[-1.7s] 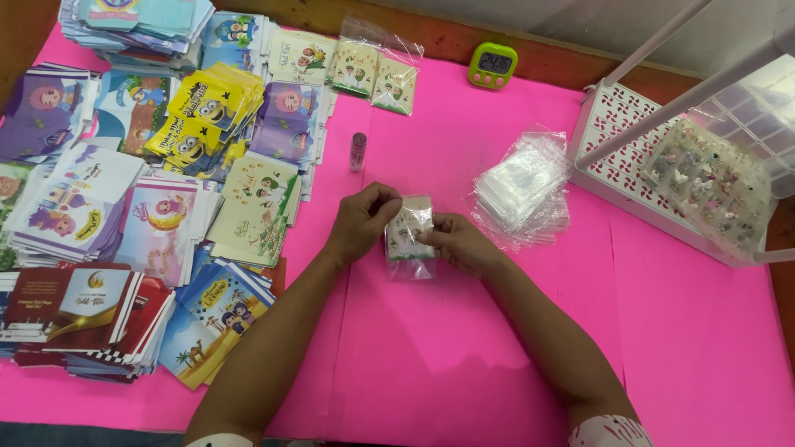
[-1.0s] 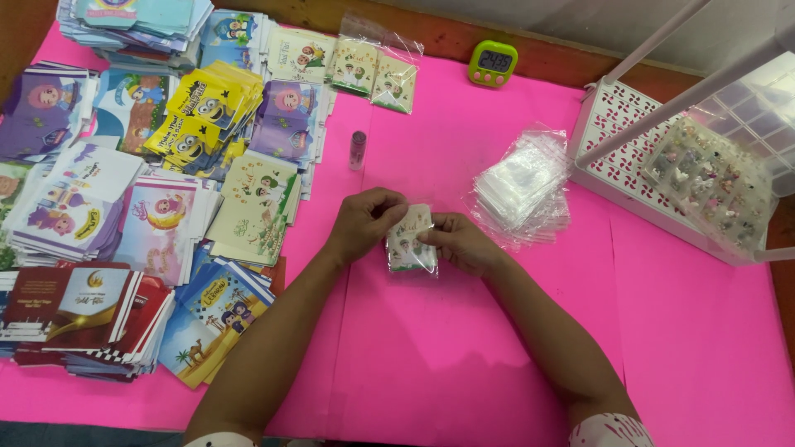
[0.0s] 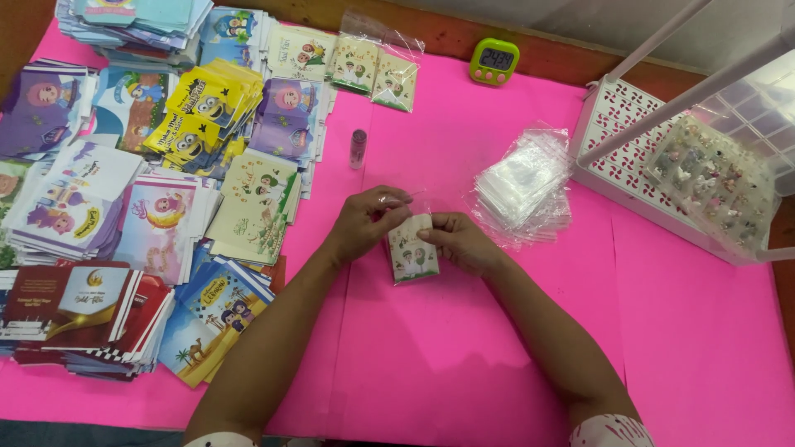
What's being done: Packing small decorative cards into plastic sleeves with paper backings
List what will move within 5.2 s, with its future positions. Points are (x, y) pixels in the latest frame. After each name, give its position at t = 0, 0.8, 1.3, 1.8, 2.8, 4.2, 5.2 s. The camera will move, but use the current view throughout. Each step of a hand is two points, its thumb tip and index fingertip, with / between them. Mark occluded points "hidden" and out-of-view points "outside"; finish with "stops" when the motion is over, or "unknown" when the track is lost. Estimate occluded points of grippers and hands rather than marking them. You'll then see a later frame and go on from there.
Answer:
cream illustrated card in clear plastic sleeve: (412, 248) (413, 226) (429, 185) (402, 108) (396, 76) stops
left hand: (408, 208)/(409, 211) (400, 202)/(402, 189) (396, 194)/(382, 159) (396, 206)/(402, 195) (393, 206)/(400, 200) (394, 205)/(402, 200) (317, 181)/(321, 178)
right hand: (412, 236)/(404, 229) (423, 231)/(420, 214) (443, 203)/(450, 199) (414, 130)/(411, 122) (388, 106)/(405, 87) (405, 128)/(422, 91) (399, 221)/(408, 193)

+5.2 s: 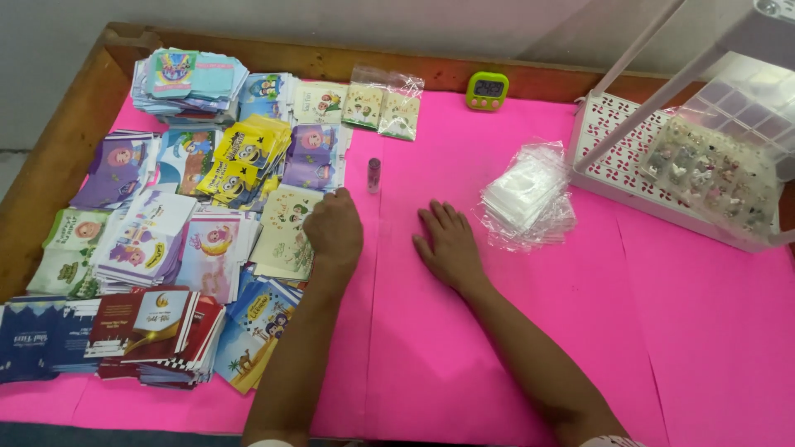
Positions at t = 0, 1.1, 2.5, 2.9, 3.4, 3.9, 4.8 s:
cream illustrated envelope card with white back: (287, 231) (357, 248) (411, 240) stops
small purple glue stick: (374, 175) (374, 175) (371, 180) (381, 175) (377, 191) (389, 195) (387, 200)
left hand: (340, 209)/(343, 206) (377, 237)/(380, 221) (380, 194)/(365, 181) (377, 185)/(371, 177) (383, 188)/(364, 166) (403, 198)/(392, 177) (396, 202)/(391, 178)
right hand: (415, 237)/(420, 212) (418, 233)/(424, 211) (434, 223)/(432, 215) (436, 221)/(433, 214) (415, 230)/(435, 214) stops

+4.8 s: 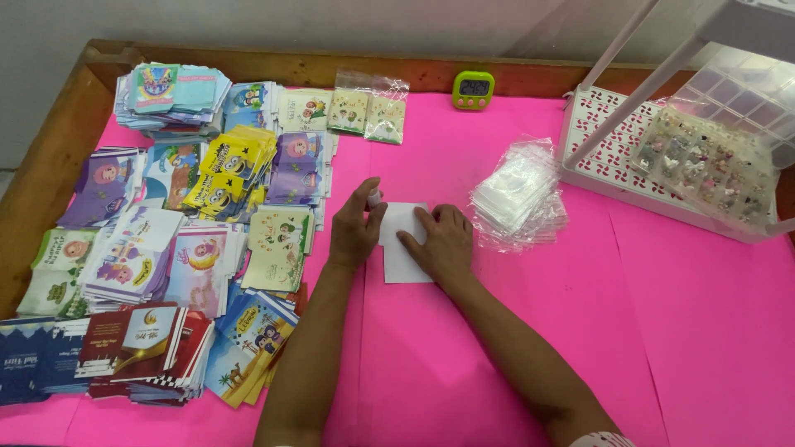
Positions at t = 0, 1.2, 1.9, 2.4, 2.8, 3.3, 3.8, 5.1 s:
small purple glue stick: (375, 201) (387, 216) (382, 197) (378, 192) (387, 193) (401, 190) (423, 187) (332, 184)
left hand: (383, 203)/(377, 180) (394, 221)/(398, 203) (391, 199)/(390, 179) (388, 198)/(380, 174) (397, 198)/(395, 175) (410, 194)/(409, 171) (434, 196)/(433, 172) (351, 190)/(328, 169)

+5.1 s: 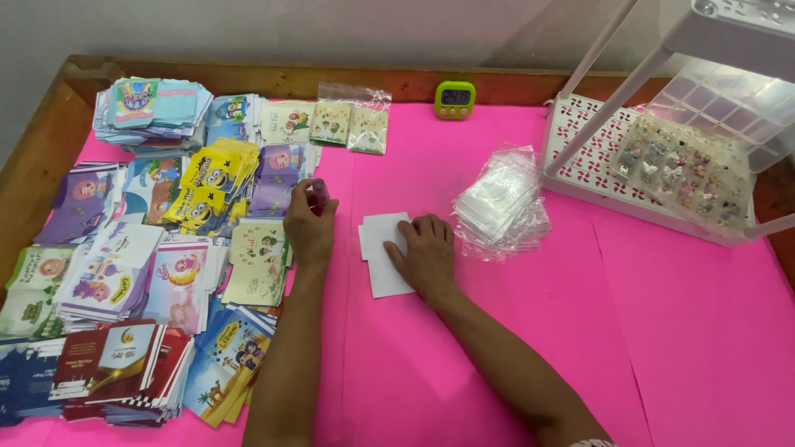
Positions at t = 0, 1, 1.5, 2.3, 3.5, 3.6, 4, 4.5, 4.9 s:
left hand: (335, 202)/(311, 181) (350, 232)/(351, 225) (350, 231)/(355, 226) (362, 226)/(361, 228) (373, 232)/(366, 234) (372, 235)/(366, 235) (365, 232)/(368, 233) (370, 236)/(373, 236) (373, 244)/(375, 235)
right hand: (389, 242)/(402, 227) (388, 240)/(397, 209) (387, 242)/(390, 209) (388, 245)/(397, 204) (412, 234)/(409, 233) (411, 235)/(408, 236) (398, 239)/(406, 232) stops

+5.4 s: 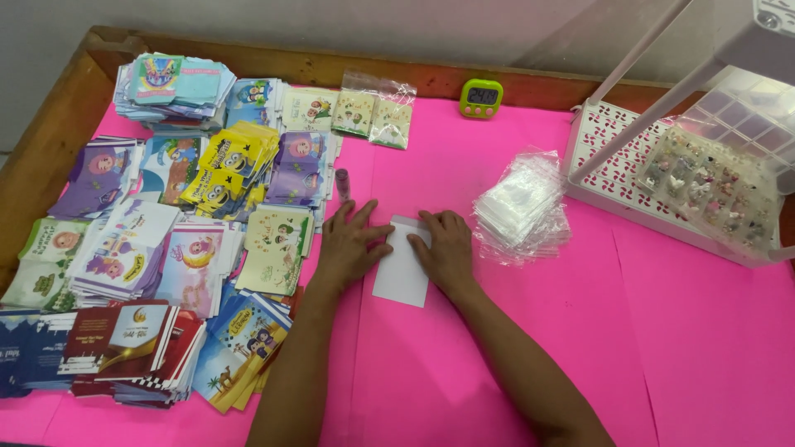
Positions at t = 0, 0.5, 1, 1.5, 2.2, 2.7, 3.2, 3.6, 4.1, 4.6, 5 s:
cream illustrated envelope card with white back: (404, 261) (402, 263) (400, 263) (399, 263) (400, 262) (401, 259) (403, 255) (405, 255) (409, 242) stops
left hand: (389, 248)/(391, 229) (385, 235)/(387, 230) (386, 238)/(400, 226) (390, 233)/(401, 230) (384, 238)/(395, 224) (376, 250)/(397, 225) (370, 263)/(395, 226) (384, 273)/(397, 226) (390, 244)/(390, 222) stops
right hand: (412, 235)/(422, 214) (414, 233)/(416, 231) (417, 240)/(407, 233) (412, 248)/(407, 233) (400, 309)/(410, 240) (405, 292)/(410, 239) (405, 280)/(413, 240) (407, 268)/(413, 241) (412, 272)/(424, 215) (424, 261)/(411, 227) (410, 264)/(397, 242)

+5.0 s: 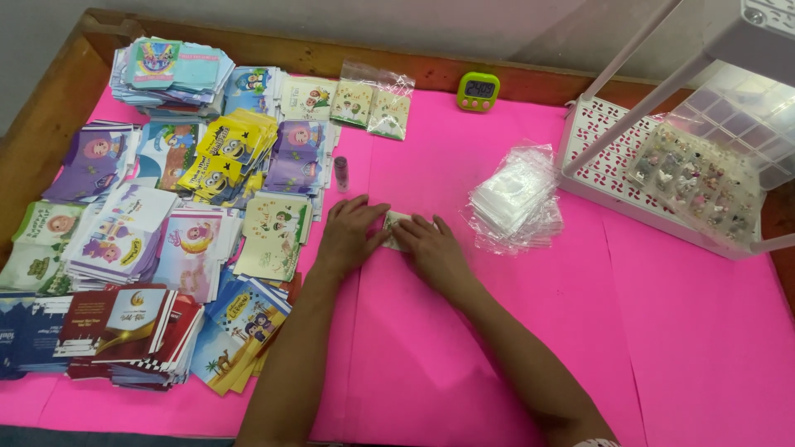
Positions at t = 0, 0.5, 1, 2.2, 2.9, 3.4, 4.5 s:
cream illustrated envelope card with white back: (405, 232) (415, 236) (412, 236) (413, 236) (415, 236) (416, 236) (428, 210)
left hand: (387, 233)/(388, 207) (396, 232)/(405, 213) (390, 230)/(401, 209) (394, 223)/(393, 212) (391, 226)/(395, 213) (392, 226)/(397, 212) (409, 217)/(397, 188)
right hand: (407, 253)/(394, 232) (371, 280)/(392, 230) (371, 290)/(394, 235) (368, 293)/(396, 236) (368, 292)/(404, 236) (366, 293)/(403, 235) (425, 212)/(421, 216)

